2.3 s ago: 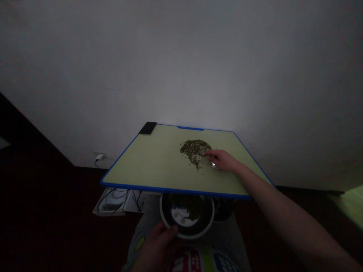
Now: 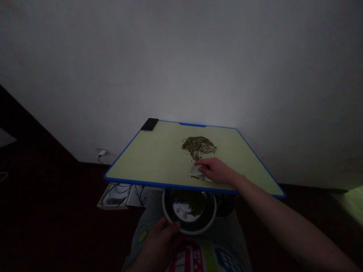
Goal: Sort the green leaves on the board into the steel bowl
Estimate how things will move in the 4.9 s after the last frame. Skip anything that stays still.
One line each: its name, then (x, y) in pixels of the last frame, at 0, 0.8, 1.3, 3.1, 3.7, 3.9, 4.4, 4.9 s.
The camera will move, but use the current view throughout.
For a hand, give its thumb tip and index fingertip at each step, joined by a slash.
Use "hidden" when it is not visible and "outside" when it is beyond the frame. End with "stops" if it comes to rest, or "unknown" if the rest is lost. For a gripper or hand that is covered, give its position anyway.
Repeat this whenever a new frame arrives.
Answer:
clear plastic scraper: (198, 171) (189, 185) (205, 166) (186, 160) (186, 177) (187, 178) (197, 170) (194, 169)
right hand: (200, 168)/(194, 165) (191, 183)/(183, 179) (209, 165)/(204, 161) (188, 158)/(182, 156) (188, 174)/(181, 173) (189, 175)/(182, 173) (198, 167)/(192, 163) (198, 167)/(192, 163)

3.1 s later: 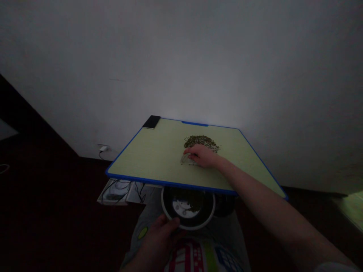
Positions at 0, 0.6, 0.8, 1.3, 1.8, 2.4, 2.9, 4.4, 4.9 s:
clear plastic scraper: (187, 159) (187, 176) (188, 176) (198, 169) (195, 168) (197, 154) (194, 172) (213, 156) (211, 156)
right hand: (190, 156)/(183, 154) (190, 173)/(182, 171) (190, 174)/(183, 171) (200, 166)/(194, 161) (199, 166)/(193, 162) (199, 153)/(193, 150) (195, 170)/(188, 167) (218, 154)/(212, 151) (216, 155)/(210, 151)

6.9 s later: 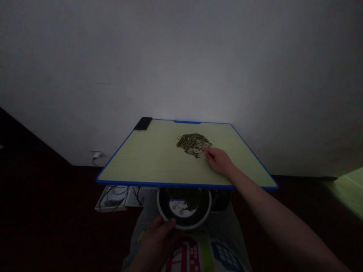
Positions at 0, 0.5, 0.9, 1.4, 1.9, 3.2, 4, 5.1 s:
clear plastic scraper: (203, 156) (203, 155) (203, 152) (206, 154) (203, 152) (202, 154) (202, 155) (191, 169)
right hand: (207, 154)/(201, 151) (206, 154)/(200, 151) (207, 151)/(201, 147) (211, 152)/(205, 148) (207, 151)/(201, 148) (205, 152)/(198, 149) (204, 153)/(197, 150) (193, 166)/(187, 164)

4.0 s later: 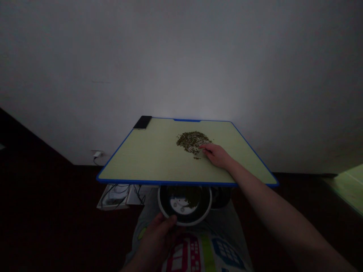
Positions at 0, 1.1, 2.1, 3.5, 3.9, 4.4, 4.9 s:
clear plastic scraper: (202, 153) (191, 167) (188, 174) (206, 154) stops
right hand: (204, 151)/(198, 148) (193, 164)/(187, 162) (192, 173)/(185, 170) (209, 152)/(206, 149) (209, 151)/(206, 148) stops

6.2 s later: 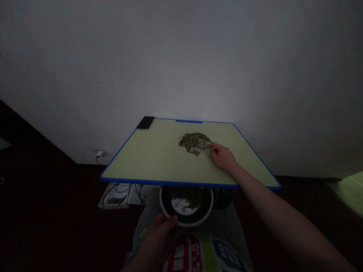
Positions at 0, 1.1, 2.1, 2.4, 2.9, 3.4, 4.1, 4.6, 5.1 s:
right hand: (211, 149)/(208, 147) (210, 149)/(207, 146) (208, 149)/(202, 146) stops

